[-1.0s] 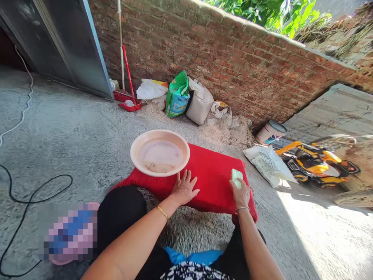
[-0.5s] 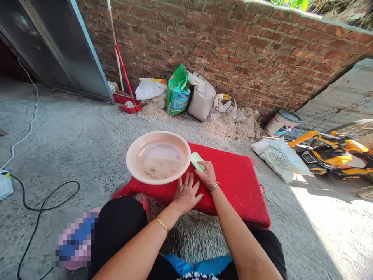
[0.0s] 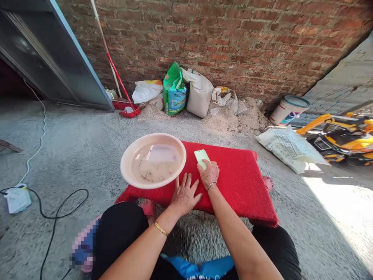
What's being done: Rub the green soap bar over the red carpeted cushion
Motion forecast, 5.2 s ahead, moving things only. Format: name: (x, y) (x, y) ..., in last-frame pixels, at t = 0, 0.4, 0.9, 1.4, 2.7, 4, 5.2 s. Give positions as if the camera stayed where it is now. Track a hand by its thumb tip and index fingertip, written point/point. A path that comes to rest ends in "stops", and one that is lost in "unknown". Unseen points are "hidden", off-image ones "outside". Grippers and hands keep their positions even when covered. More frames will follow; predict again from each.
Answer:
pale green soap bar: (203, 159) (204, 159) (204, 159) (205, 159) (208, 160) (216, 160) (218, 161)
right hand: (199, 165)/(203, 160) (199, 165)/(203, 160) (200, 164)/(204, 160) (201, 164)/(207, 160) (205, 167)/(209, 161) (211, 164)/(217, 160) (214, 164)/(222, 159)

